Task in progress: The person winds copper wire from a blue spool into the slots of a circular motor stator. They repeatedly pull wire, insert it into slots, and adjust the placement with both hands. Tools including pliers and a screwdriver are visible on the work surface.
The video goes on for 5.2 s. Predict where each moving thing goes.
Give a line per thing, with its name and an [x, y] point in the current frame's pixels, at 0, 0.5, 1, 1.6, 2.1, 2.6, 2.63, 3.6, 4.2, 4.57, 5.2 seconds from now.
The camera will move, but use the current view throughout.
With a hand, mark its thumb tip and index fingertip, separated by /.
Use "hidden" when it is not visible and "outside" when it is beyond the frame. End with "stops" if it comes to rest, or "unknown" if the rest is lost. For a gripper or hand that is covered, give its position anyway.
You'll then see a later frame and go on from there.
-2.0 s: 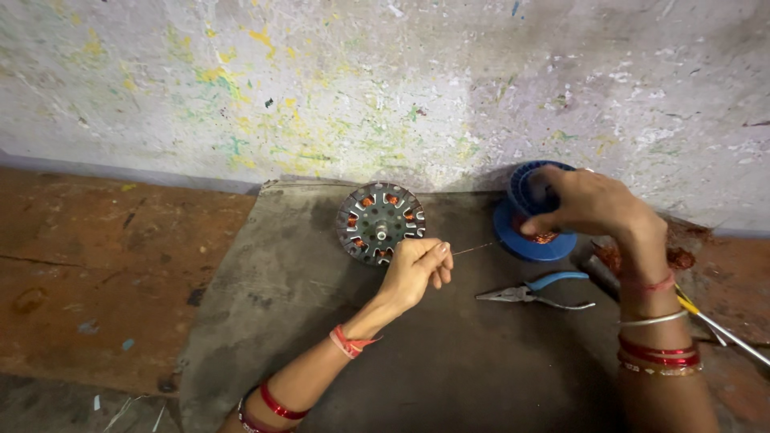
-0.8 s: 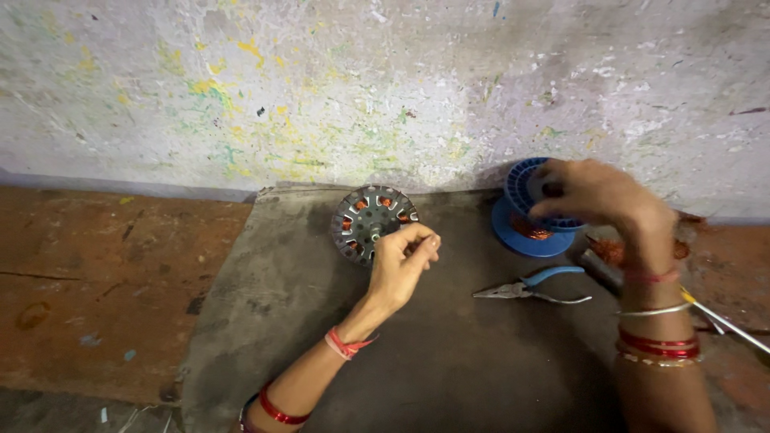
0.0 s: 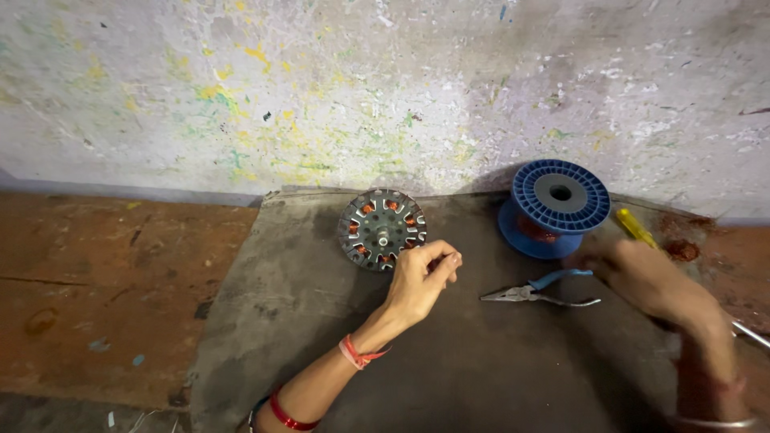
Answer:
round motor stator: [383, 230] [383, 230] [383, 230] [383, 230] [383, 230] [407, 239] [411, 239] [414, 247] [417, 253] [423, 258] [415, 243]
left hand: [457, 256]/[458, 264] [462, 267]/[461, 266] [444, 256]/[447, 242] [435, 250]/[428, 244] [378, 205]/[348, 178] [403, 229]/[390, 207] [406, 231]/[395, 211] [376, 254]/[398, 200] [415, 237]/[411, 204] [439, 247]/[434, 229] [412, 230]/[414, 208]
right hand: [593, 266]/[570, 259] [546, 301]/[533, 292] [449, 261]/[451, 247] [452, 257]/[452, 249] [460, 251]/[458, 246] [465, 249]/[462, 248] [466, 248]/[463, 247] [478, 242]/[474, 241] [473, 245]/[469, 244] [471, 246]/[468, 246] [472, 243]/[472, 241]

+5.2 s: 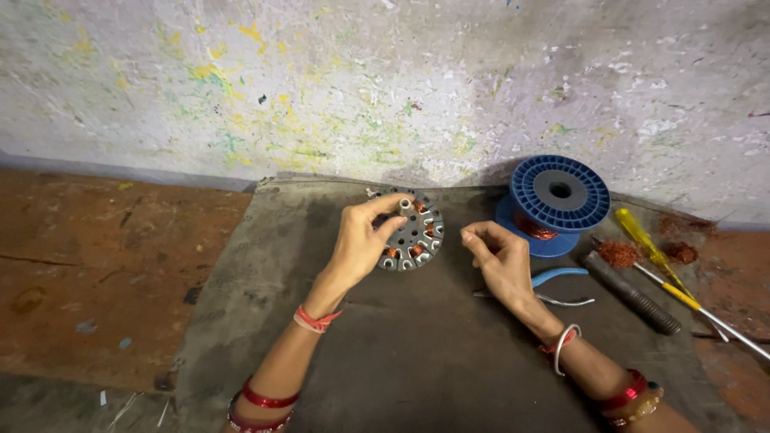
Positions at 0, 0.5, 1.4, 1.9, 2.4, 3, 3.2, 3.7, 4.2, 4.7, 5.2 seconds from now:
round motor stator: [404, 232] [413, 235] [405, 229] [406, 228] [405, 227] [404, 227] [405, 226] [405, 245] stops
thin copper wire strand: hidden hidden [448, 236] [437, 247] [435, 246] [454, 235] [449, 228] [436, 210] [445, 213] [434, 218] hidden
left hand: [402, 219]/[406, 196] [418, 235]/[418, 221] [427, 249]/[423, 252] [428, 252]/[425, 251] [428, 255]/[428, 256] [432, 248]/[427, 253] [434, 252]/[432, 254] [405, 207]/[406, 203] [439, 225]/[435, 218] [430, 205]/[430, 201] [428, 204]/[429, 196]
right hand: [464, 234]/[464, 232] [471, 234]/[469, 223] [457, 241]/[457, 237] [446, 248]/[447, 237] [444, 249]/[444, 238] [462, 235]/[464, 231] [450, 246]/[450, 225] [455, 216]/[457, 211] [455, 210]/[456, 208] [443, 226]/[441, 221] [411, 278]/[404, 264]

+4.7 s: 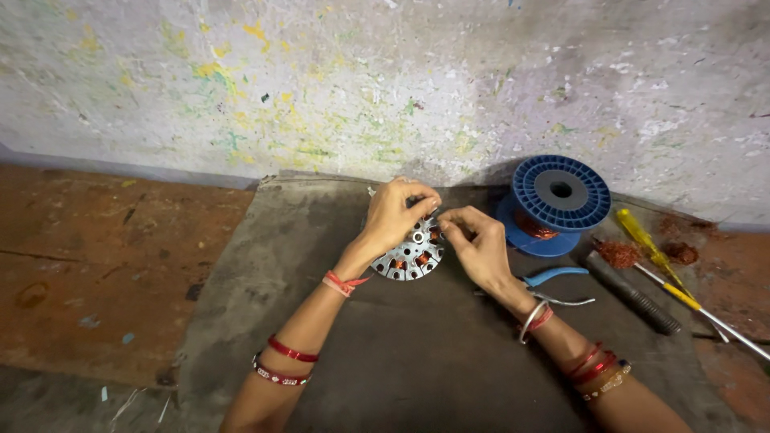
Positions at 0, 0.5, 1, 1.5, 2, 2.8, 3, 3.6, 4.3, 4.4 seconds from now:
left hand: [435, 202]/[434, 199] [433, 201]/[434, 194] [406, 195]/[407, 184] [381, 197]/[381, 194] [387, 195]/[388, 186] [421, 217]/[413, 210] [398, 202]/[392, 209] [408, 204]/[396, 208] [438, 227]/[424, 214] [438, 227]/[423, 214]
right hand: [447, 223]/[445, 218] [415, 273]/[408, 260] [424, 260]/[419, 251] [447, 236]/[442, 225] [438, 256]/[431, 242] [492, 272]/[489, 250] [533, 311]/[514, 265] [524, 289]/[498, 258] [437, 260]/[430, 250] [435, 262]/[429, 252]

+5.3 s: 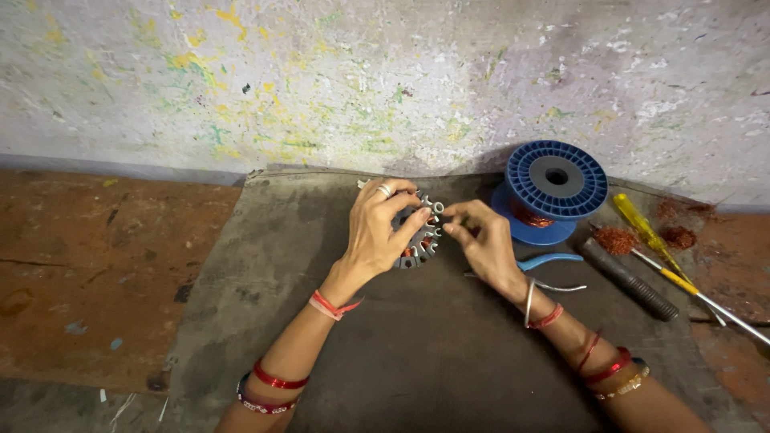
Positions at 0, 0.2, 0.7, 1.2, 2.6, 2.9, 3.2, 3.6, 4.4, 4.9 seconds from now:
thin copper wire strand: hidden hidden hidden hidden hidden hidden hidden [426, 199] [437, 186] [433, 188]
left hand: [425, 212]/[416, 206] [420, 209]/[412, 205] [389, 199]/[387, 179] [388, 198]/[384, 172] [398, 199]/[393, 183] [420, 213]/[423, 197] [435, 209]/[433, 200] [425, 178]/[428, 178] [428, 178]/[427, 176] [414, 170]/[413, 172]
right hand: [445, 229]/[445, 213] [439, 238]/[432, 225] [455, 230]/[442, 214] [456, 232]/[438, 224] [433, 219]/[431, 208] [433, 218]/[434, 212] [429, 216]/[433, 213] [426, 211]/[432, 211] [445, 190]/[444, 192] [449, 189]/[449, 195]

